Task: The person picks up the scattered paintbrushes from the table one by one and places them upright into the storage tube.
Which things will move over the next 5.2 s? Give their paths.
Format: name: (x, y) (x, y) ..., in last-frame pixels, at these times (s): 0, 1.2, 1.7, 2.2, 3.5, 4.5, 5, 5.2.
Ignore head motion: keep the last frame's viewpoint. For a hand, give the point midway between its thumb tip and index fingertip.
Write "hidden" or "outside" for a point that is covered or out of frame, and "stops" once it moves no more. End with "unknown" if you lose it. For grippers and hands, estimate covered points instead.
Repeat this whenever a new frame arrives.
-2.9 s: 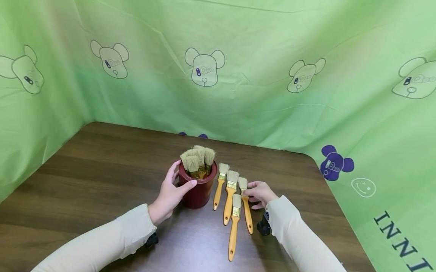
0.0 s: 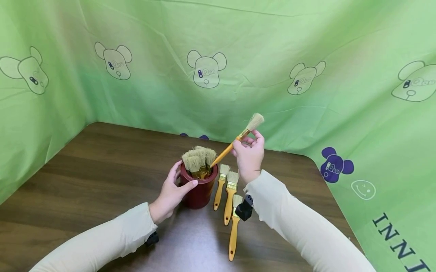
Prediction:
narrow yellow-handled paintbrush: (236, 141) (222, 153) (206, 177) stops
narrow yellow-handled paintbrush: (234, 227) (234, 227) (234, 227) (234, 227) (253, 212) (247, 185) (239, 167) (233, 154)
right hand: (255, 135) (237, 150) (234, 156) (245, 199) (260, 213) (254, 177) (247, 161) (244, 150)

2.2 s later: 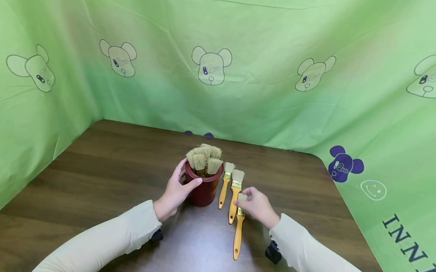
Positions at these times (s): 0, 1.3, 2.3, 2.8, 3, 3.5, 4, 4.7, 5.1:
narrow yellow-handled paintbrush: (239, 226) (258, 212) (253, 184) (244, 166) (238, 153) (239, 143) (225, 141) (214, 147) (211, 149)
right hand: (250, 198) (265, 212) (259, 176) (253, 160) (249, 149) (255, 134) (240, 132) (228, 138) (224, 141)

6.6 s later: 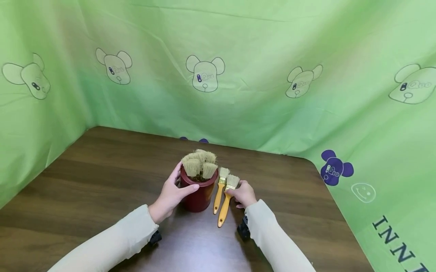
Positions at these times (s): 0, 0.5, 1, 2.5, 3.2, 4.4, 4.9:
wide yellow-handled paintbrush: (227, 200) (235, 197) (242, 193) (240, 151) (209, 151) hidden hidden
right hand: (243, 188) (242, 190) (251, 190) (264, 148) (229, 146) (229, 191) (231, 203)

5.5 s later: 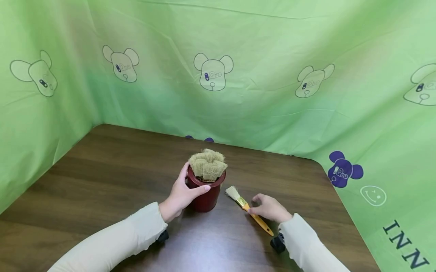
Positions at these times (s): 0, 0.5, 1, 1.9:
narrow yellow-handled paintbrush: (249, 210) (247, 210) (250, 185) (249, 148)
right hand: (262, 209) (252, 205) (256, 178) (262, 141)

